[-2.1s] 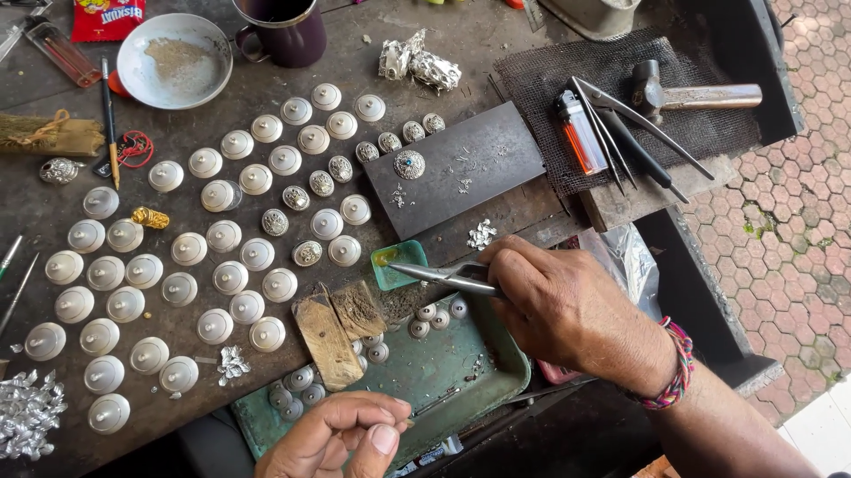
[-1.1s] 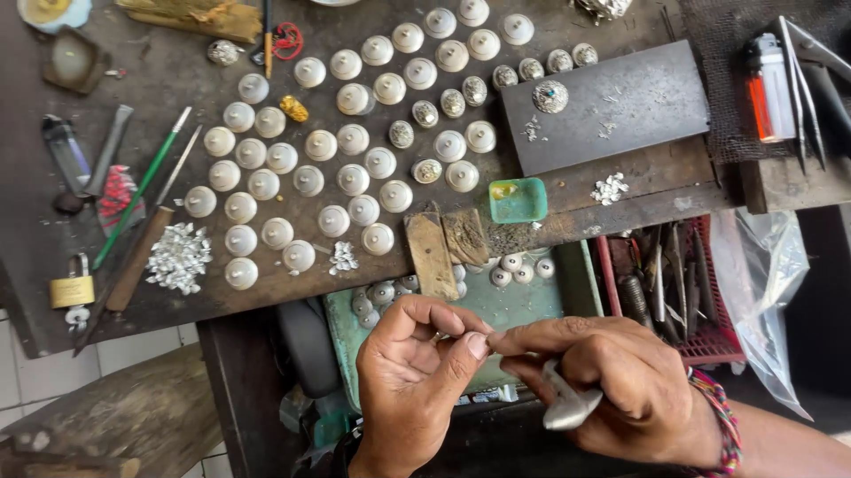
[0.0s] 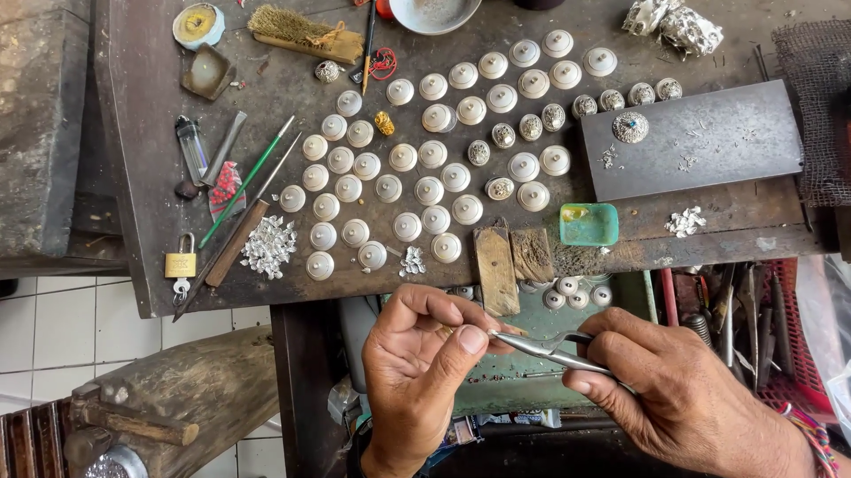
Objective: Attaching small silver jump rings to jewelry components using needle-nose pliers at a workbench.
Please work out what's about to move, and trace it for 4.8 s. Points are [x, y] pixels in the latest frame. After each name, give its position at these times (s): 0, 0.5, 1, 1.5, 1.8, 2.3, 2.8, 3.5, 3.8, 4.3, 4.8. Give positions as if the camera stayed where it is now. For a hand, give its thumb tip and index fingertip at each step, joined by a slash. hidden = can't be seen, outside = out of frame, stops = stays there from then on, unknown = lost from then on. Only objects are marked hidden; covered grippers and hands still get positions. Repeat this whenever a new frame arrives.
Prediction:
steel needle-nose pliers: [558, 352] [557, 362] [558, 362] [557, 358] [559, 359] [561, 367] [683, 297] [776, 229] [743, 204] [714, 193] [622, 369]
left hand: [474, 331]/[455, 325] [482, 338]/[455, 332] [482, 339]/[454, 333] [480, 337]/[452, 332] [483, 335]/[453, 331] [488, 342]/[460, 337] [497, 336]/[486, 323] [473, 361]/[470, 339] [467, 345]/[489, 338] [493, 378]/[485, 351] [569, 362]/[547, 348]
right hand: [577, 380]/[591, 371] [578, 388]/[604, 384] [577, 387]/[599, 379] [577, 382]/[600, 374] [579, 385]/[613, 381] [583, 391]/[620, 391] [698, 333]/[743, 356] [764, 272]/[831, 303] [746, 235]/[769, 220] [724, 229]/[753, 232] [626, 367]/[654, 375]

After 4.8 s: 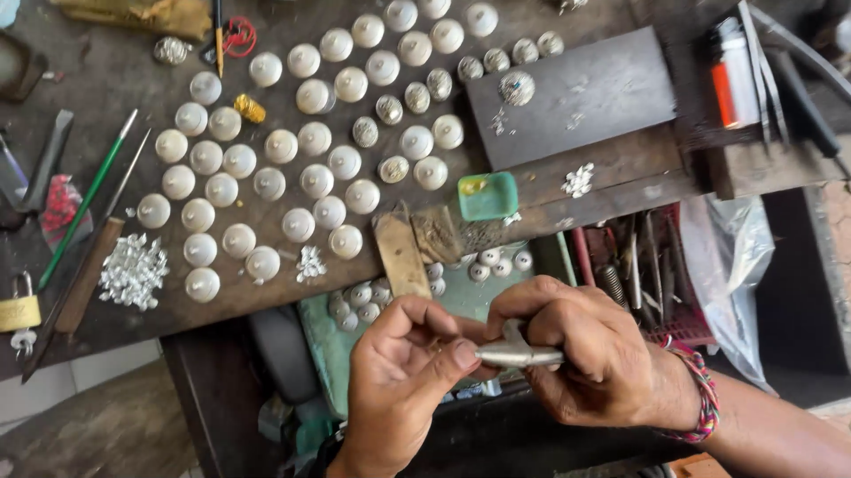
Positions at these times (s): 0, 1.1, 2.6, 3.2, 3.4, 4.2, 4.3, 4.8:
steel needle-nose pliers: [519, 352] [466, 329] [534, 291] [603, 231] [633, 200] [595, 161] [600, 155] [554, 316]
left hand: [475, 349]/[453, 337] [372, 332]/[334, 335] [385, 342]/[372, 323] [400, 353]/[390, 332] [392, 363]/[384, 339] [408, 366]/[396, 345] [408, 369]/[400, 344] [475, 347]/[451, 332]
right hand: [521, 350]/[550, 352] [488, 357]/[503, 335] [557, 318]/[611, 324] [616, 260]/[648, 278] [647, 229]/[697, 261] [592, 185]/[636, 209] [596, 187]/[636, 210] [558, 320]/[579, 321]

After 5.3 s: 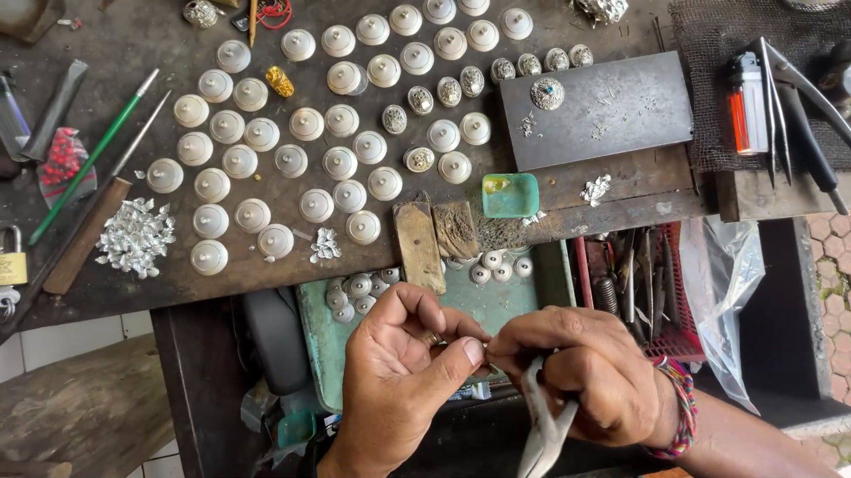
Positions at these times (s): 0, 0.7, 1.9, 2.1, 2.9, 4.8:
steel needle-nose pliers: [545, 428] [492, 313] [497, 330] [501, 334] [605, 253] hidden
left hand: [475, 346]/[441, 333] [392, 311]/[356, 313] [405, 324]/[353, 322] [409, 330]/[354, 324] [417, 318]/[393, 308] [492, 387]/[471, 412]
right hand: [517, 376]/[564, 384] [517, 338]/[531, 325] [523, 352]/[543, 342] [522, 358]/[547, 348] [638, 274]/[679, 295] unknown

